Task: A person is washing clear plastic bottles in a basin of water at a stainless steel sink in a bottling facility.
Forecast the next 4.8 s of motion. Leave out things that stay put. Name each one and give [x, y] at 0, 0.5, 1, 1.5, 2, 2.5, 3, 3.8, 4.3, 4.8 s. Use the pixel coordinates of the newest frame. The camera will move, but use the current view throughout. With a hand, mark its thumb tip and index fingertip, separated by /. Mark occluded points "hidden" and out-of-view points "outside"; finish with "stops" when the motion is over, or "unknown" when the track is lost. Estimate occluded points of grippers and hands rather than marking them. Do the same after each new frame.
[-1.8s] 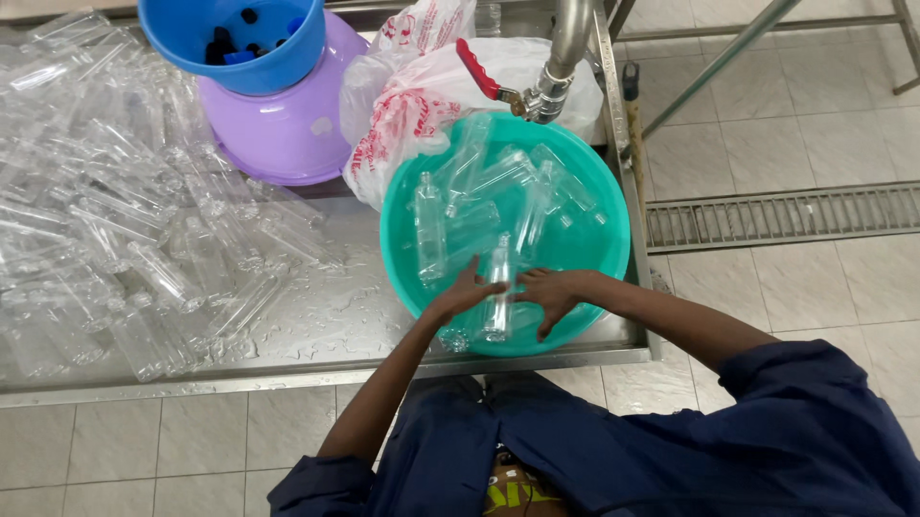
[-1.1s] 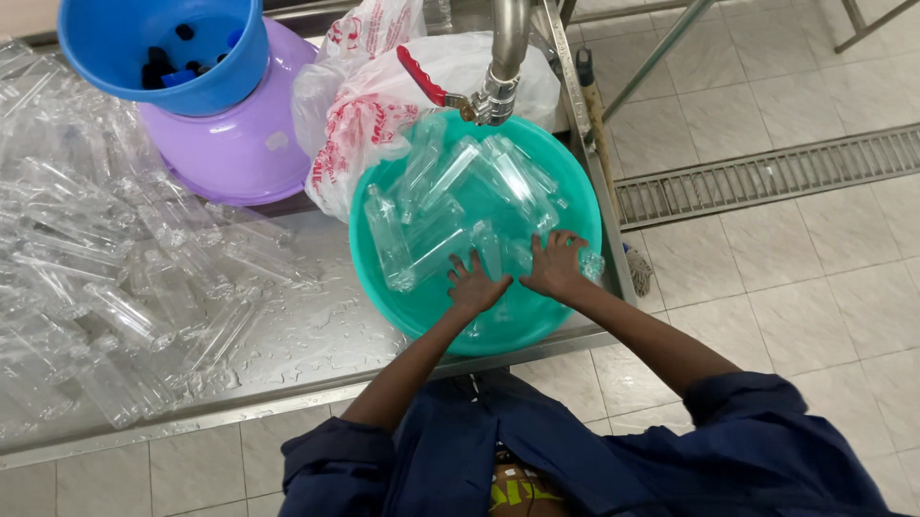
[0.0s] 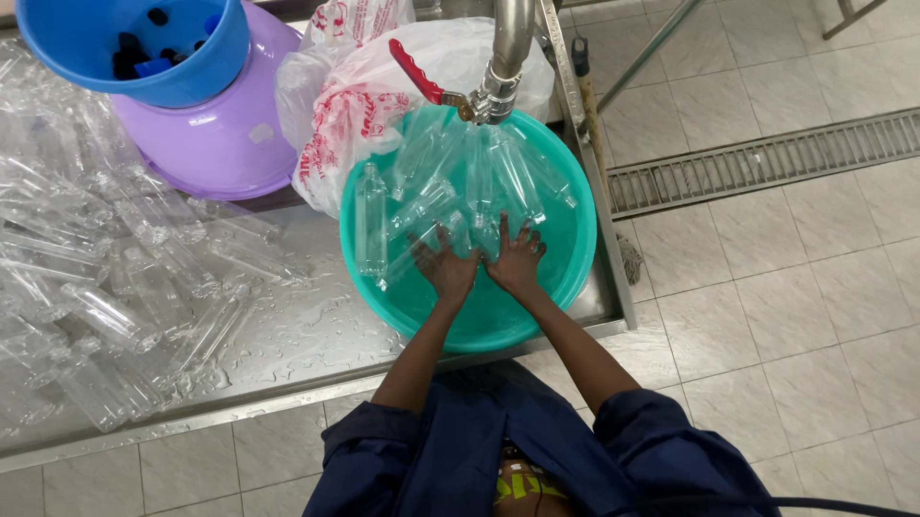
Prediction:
left hand: [487, 248]/[434, 221] [481, 239]/[434, 218] [489, 240]/[428, 203] [450, 206]/[414, 198] [490, 227]/[434, 198] [473, 228]/[427, 204] [474, 222]/[425, 203] [474, 221]/[431, 211] [475, 226]/[440, 207] [465, 228]/[468, 226]
right hand: [471, 253]/[504, 211] [477, 253]/[495, 199] [469, 240]/[498, 199] [471, 247]/[503, 208] [466, 239]/[494, 198] [469, 225]/[525, 207] [463, 231]/[498, 191] [506, 213]/[502, 201] [494, 216]/[498, 200] [469, 235]/[490, 224]

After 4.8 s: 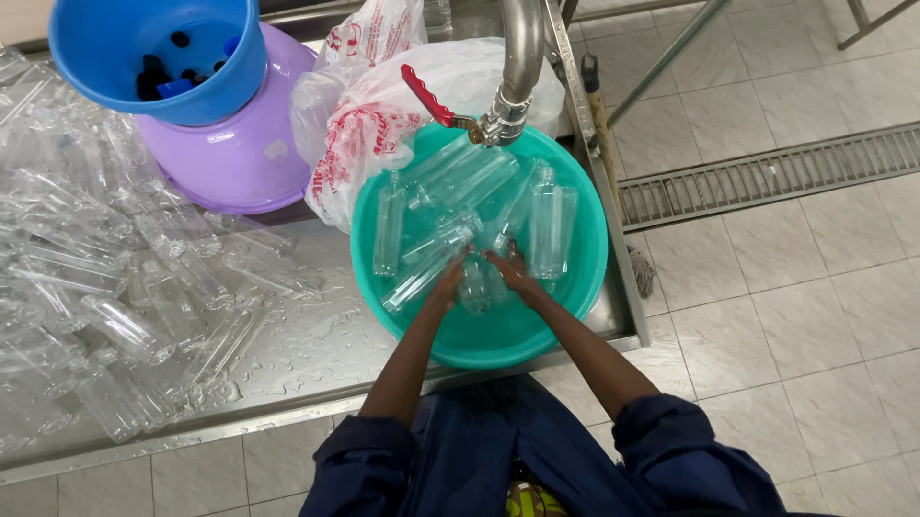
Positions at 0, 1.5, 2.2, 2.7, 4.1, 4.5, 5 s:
bunch of clear plastic bottles: [482, 276] [486, 335] [485, 317] [510, 340] [490, 326] [502, 344] [509, 326]
left hand: [471, 247]/[475, 244] [463, 313]/[474, 323] [473, 290]/[465, 286] [487, 302]/[496, 308] [460, 295]/[476, 301] [457, 308]/[479, 318] [444, 303]/[476, 309]
right hand: [475, 254]/[496, 242] [500, 296]/[488, 312] [510, 298]/[502, 306] [533, 314]/[515, 334] [525, 294]/[511, 321] [533, 305]/[508, 339] [564, 290]/[520, 307]

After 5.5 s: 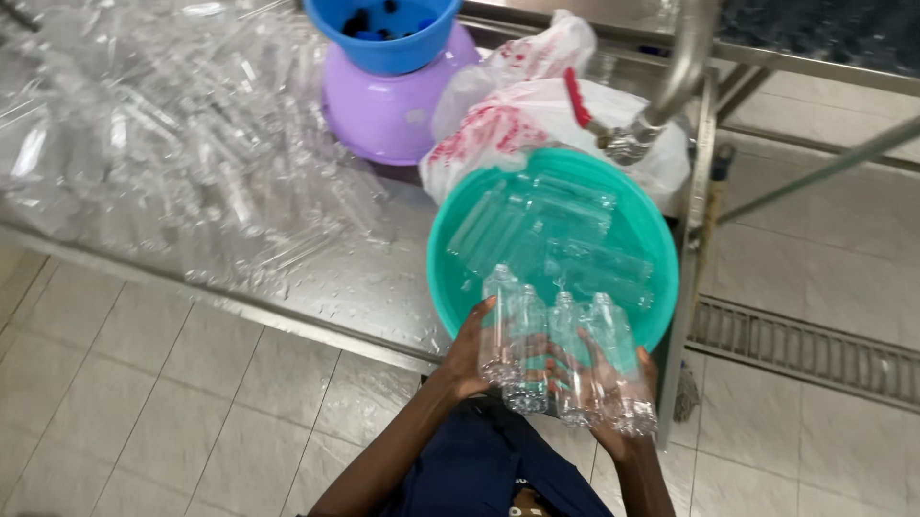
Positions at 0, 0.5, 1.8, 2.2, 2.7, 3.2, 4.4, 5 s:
left hand: [497, 309]/[536, 322] [478, 295]/[520, 313] [268, 142]/[217, 102] [266, 134]/[216, 102] [427, 242]/[420, 211] [515, 284]/[521, 259] [511, 262]/[512, 216] [477, 266]/[507, 256]
right hand: [643, 356]/[578, 336] [630, 341]/[574, 346] [372, 208]/[379, 199] [555, 319]/[561, 314] [590, 308]/[585, 290] [578, 317]/[596, 261] [558, 297]/[608, 254] [552, 290]/[602, 256]

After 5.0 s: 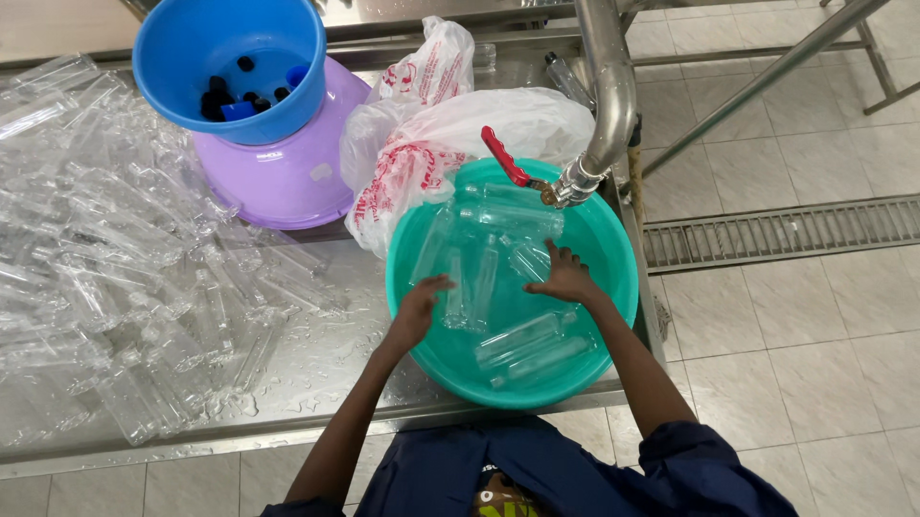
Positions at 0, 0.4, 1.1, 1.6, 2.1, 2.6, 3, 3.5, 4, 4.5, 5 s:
bunch of clear plastic bottles: [496, 279] [498, 280] [499, 263] [497, 261] stops
left hand: [435, 303]/[461, 283] [510, 278]/[445, 260] [491, 278]/[444, 242] [496, 278]/[451, 240] [498, 272]/[451, 249] [495, 272]/[449, 242] [502, 273]/[447, 238] [498, 271]/[446, 239] [496, 268]/[446, 236] [496, 267]/[442, 238] [504, 265]/[441, 232]
right hand: [514, 295]/[546, 242] [492, 284]/[538, 243] [495, 271]/[545, 241] [495, 271]/[541, 244] [488, 276]/[533, 248] [499, 267]/[541, 244] [493, 267]/[533, 241] [500, 268]/[539, 243] [500, 267]/[545, 233] [494, 263]/[543, 228] [492, 261]/[544, 230]

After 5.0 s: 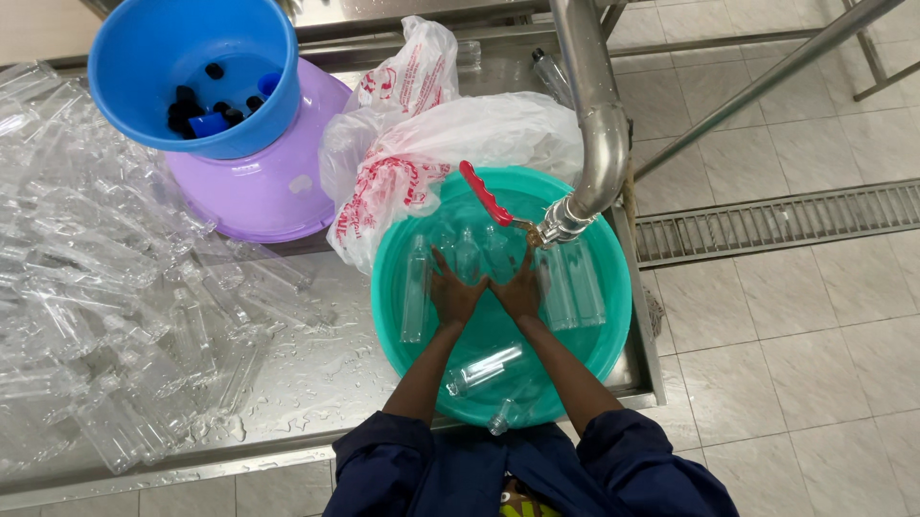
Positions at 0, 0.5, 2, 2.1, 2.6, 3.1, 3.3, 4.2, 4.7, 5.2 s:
bunch of clear plastic bottles: [484, 263] [484, 263] [495, 314] [501, 323] [503, 372] [493, 356] [489, 357] [516, 390] [507, 390] [473, 370]
left hand: [494, 275]/[429, 243] [497, 273]/[431, 242] [461, 305]/[465, 302] [455, 316]/[460, 314] [483, 351]/[483, 332] [475, 331]/[479, 326] [475, 345]/[478, 338] [495, 365]/[489, 348] [482, 365]/[485, 348] [439, 415]/[454, 385]
right hand: [482, 272]/[535, 238] [477, 270]/[534, 242] [529, 298]/[527, 295] [543, 308]/[534, 304] [527, 358]/[530, 331] [509, 346]/[500, 343] [511, 358]/[497, 353] [534, 375]/[507, 374] [522, 377]/[507, 371] [484, 372]/[471, 377]

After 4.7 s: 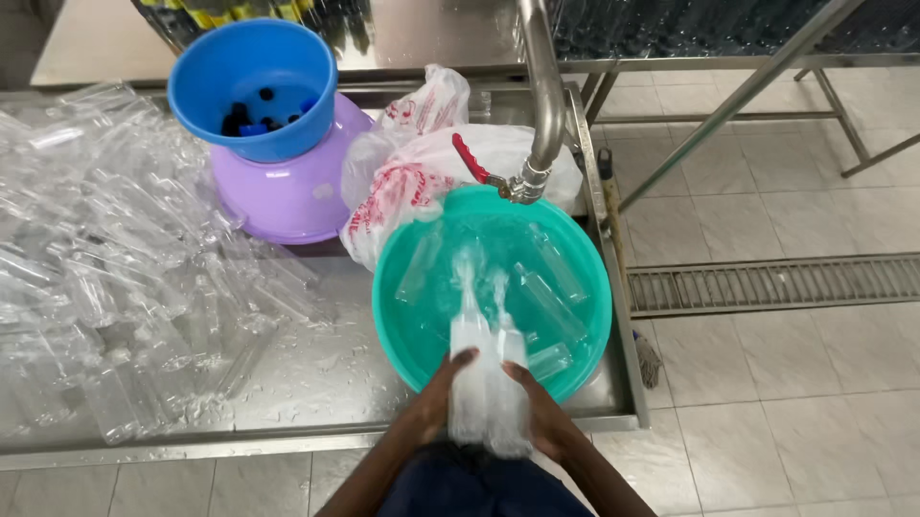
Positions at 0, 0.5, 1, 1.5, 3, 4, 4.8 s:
bunch of clear plastic bottles: [489, 382] [457, 351] [471, 377] [487, 380] [495, 362] [462, 350] [244, 334]
left hand: [467, 353]/[472, 345] [422, 390]/[439, 362] [472, 352]/[463, 341] [432, 353]/[465, 372] [418, 338]/[469, 339] [380, 321]/[436, 319] [238, 340]/[215, 301]
right hand: [503, 367]/[490, 367] [466, 350]/[455, 362] [482, 352]/[466, 363] [546, 368]/[528, 384] [585, 357]/[514, 348] [525, 335]/[465, 337] [252, 309]/[301, 296]

